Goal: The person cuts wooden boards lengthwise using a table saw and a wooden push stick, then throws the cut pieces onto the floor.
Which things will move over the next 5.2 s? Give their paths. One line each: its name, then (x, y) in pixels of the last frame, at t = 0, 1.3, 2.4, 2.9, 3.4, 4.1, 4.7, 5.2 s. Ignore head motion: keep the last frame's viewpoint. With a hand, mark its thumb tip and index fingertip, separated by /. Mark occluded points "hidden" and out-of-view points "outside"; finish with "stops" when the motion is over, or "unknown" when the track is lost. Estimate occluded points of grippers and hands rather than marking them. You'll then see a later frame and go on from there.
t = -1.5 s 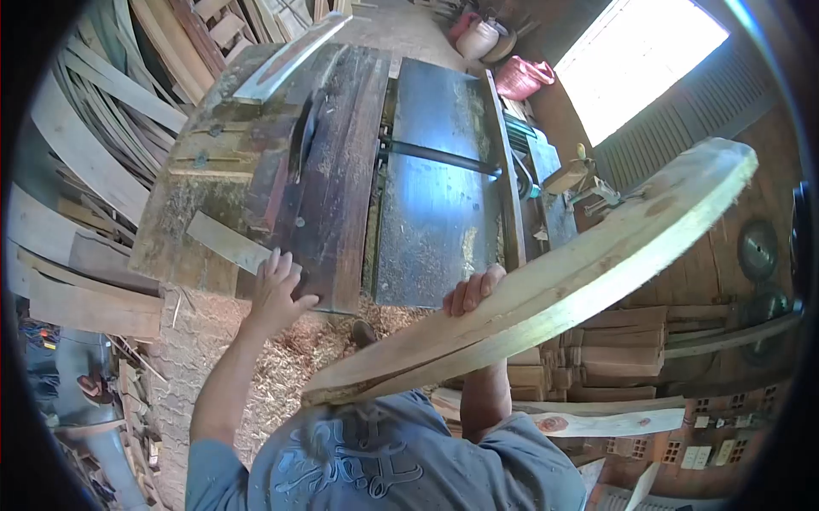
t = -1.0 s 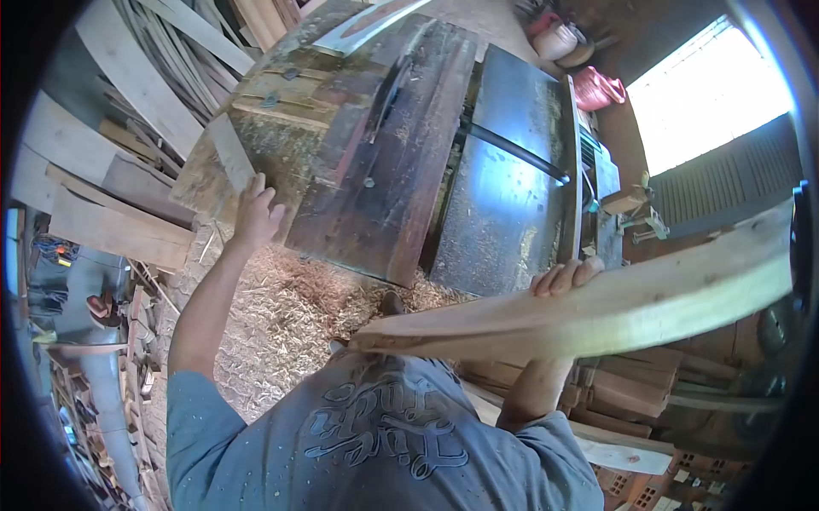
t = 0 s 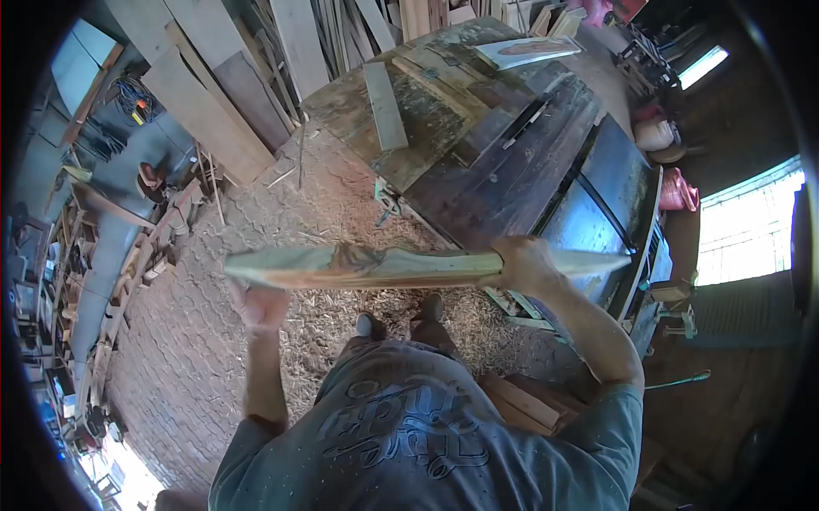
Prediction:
long wooden board with reddish heartwood: (429, 267) (444, 262) (468, 272) (468, 263) (457, 272) (444, 279) (427, 264) (442, 262)
left hand: (231, 278)/(256, 248) (306, 306)/(316, 303) (317, 312)/(311, 329) (321, 311)/(328, 323) (320, 313)/(323, 330) (317, 307)/(319, 327) (313, 273)/(311, 296) (329, 269)/(325, 288)
right hand: (480, 287)/(495, 253) (453, 273)/(441, 275) (472, 289)/(455, 290) (473, 283)/(461, 286) (481, 275)/(467, 281) (516, 252)/(501, 260) (415, 292)/(411, 291) (377, 319)/(371, 320)

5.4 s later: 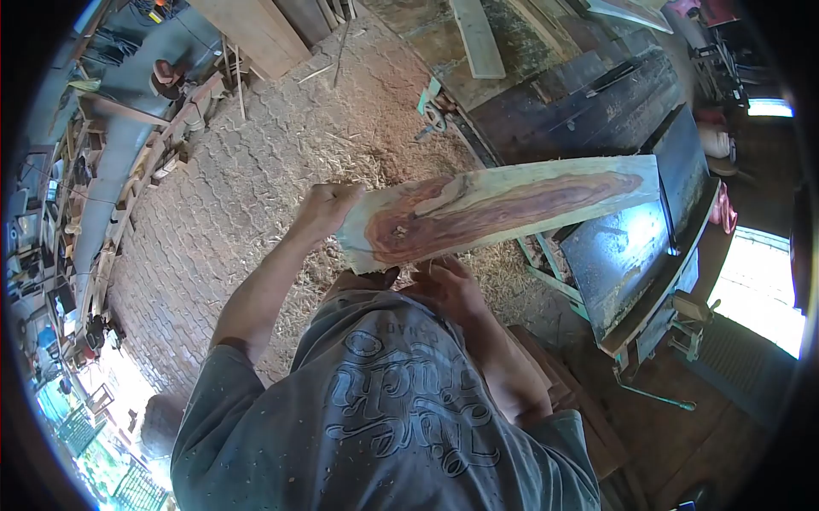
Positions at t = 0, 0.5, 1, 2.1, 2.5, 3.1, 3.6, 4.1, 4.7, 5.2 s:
long wooden board with reddish heartwood: (502, 210) (505, 212) (530, 215) (511, 219) (502, 239) (515, 243) (501, 252) (506, 262) (516, 242) (527, 230)
left hand: (362, 188)/(356, 204) (377, 205)/(363, 223) (383, 225)/(361, 241) (349, 257)/(356, 275) (355, 268)/(358, 289) (358, 272)/(337, 283) (370, 305)/(331, 293) (364, 339)/(332, 320) (341, 282)/(317, 287) (353, 276)/(368, 288)
right hand: (430, 267)/(422, 259) (495, 238)/(481, 230) (530, 230)/(516, 226) (514, 241)/(494, 236) (534, 254)/(512, 236) (563, 261)/(553, 242) (577, 235)/(559, 216) (587, 240)/(566, 212) (571, 235)/(552, 218) (556, 228)/(530, 214)

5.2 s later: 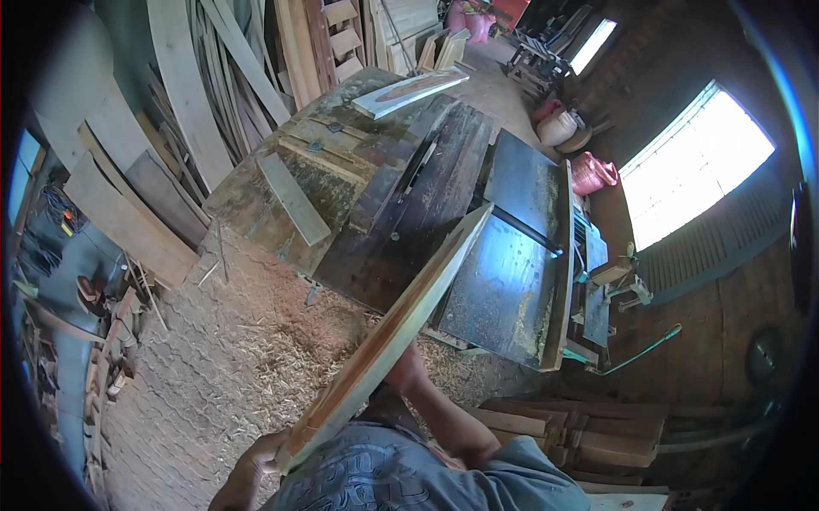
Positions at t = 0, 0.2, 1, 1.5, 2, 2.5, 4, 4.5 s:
long wooden board with reddish heartwood: (390, 339) (392, 337) (362, 344) (360, 326) (359, 316) (361, 303) (385, 262) (389, 248)
left hand: (290, 429)/(308, 434) (282, 434)/(299, 444) (269, 462)/(279, 453) (303, 472)/(295, 462) (304, 466)/(297, 456) (304, 447)/(298, 440) (333, 392)/(322, 385) (344, 371)/(332, 364)
right hand: (407, 325)/(383, 327) (403, 323)/(379, 325) (397, 305)/(429, 289) (386, 290)/(415, 269) (385, 280)/(416, 264) (390, 266)/(418, 252) (414, 221)/(428, 216) (420, 206)/(428, 210)

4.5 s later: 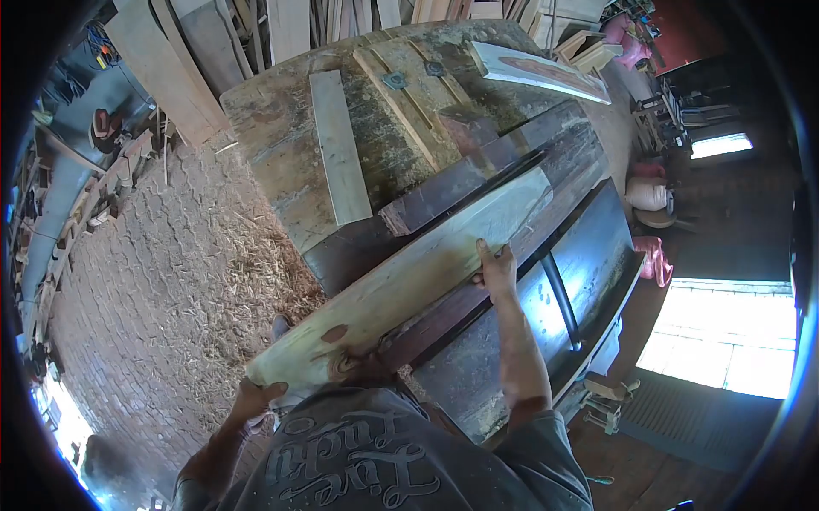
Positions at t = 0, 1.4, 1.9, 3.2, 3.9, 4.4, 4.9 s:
long wooden board with reddish heartwood: (412, 275) (447, 250) (467, 243) (475, 229) (495, 217) (511, 210) (527, 202)
left hand: (286, 388)/(280, 363) (332, 355)/(325, 333) (359, 338)/(353, 320) (374, 324)/(364, 347) (408, 302)/(397, 317) (429, 288)/(413, 308) (449, 273)/(430, 293)
right hand: (480, 239)/(486, 245) (464, 264)/(496, 242) (486, 245)/(505, 229) (432, 287)/(474, 267) (461, 267)/(498, 250) (477, 252)/(507, 236) (494, 241)/(520, 228)

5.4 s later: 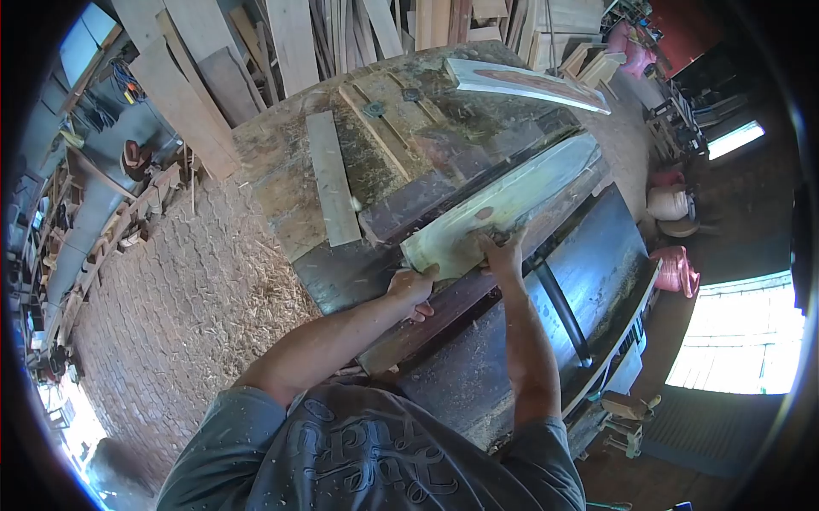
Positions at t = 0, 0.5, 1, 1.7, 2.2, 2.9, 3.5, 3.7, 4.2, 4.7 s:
long wooden board with reddish heartwood: (507, 199) (514, 196) (522, 190) (536, 183) (546, 181) (546, 183) (452, 272) (402, 303) (208, 383) outside
left hand: (438, 265)/(425, 290) (452, 254)/(441, 277) (469, 241)/(457, 267) (486, 230)/(475, 252) (486, 238)/(479, 261) (483, 245)/(476, 271) (332, 364)/(322, 376) (260, 374)/(275, 360) (68, 359)/(53, 327) (212, 337)/(217, 312)
right hand: (482, 236)/(514, 223) (493, 228)/(528, 213) (505, 217)/(540, 205) (519, 207)/(549, 194) (512, 219)/(549, 200) (543, 200)/(550, 198) (427, 318)/(446, 308) (352, 369)/(369, 349) (212, 422)/(229, 377) outside/(318, 503)

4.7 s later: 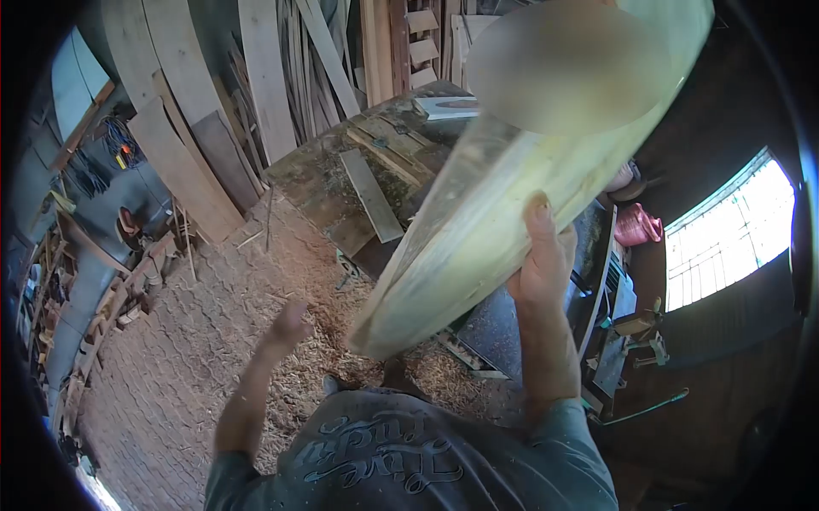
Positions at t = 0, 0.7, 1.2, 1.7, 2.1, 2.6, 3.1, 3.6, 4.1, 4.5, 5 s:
long wooden board with reddish heartwood: (518, 185) (388, 321) (383, 314) (383, 312) (385, 314) (395, 300) (400, 289) (409, 281) (417, 272) (424, 260) (440, 244)
left hand: (298, 324)/(295, 305) (270, 411)/(278, 403) (278, 427)/(280, 417) (284, 433)/(283, 425) (286, 432)/(286, 424) (296, 419)/(293, 414) (306, 406)/(303, 400) (318, 391)/(314, 386) (329, 376)/(327, 374) (337, 366)/(336, 365) (358, 344)/(355, 343)
right hand: (528, 204)/(522, 178) (425, 302)/(445, 301) (426, 278)/(444, 268) (424, 278)/(443, 264) (415, 291)/(435, 275) (422, 283)/(441, 266) (433, 266)/(447, 253) (441, 258)/(455, 245) (451, 244)/(463, 234) (457, 238)/(473, 227) (466, 225)/(478, 218)

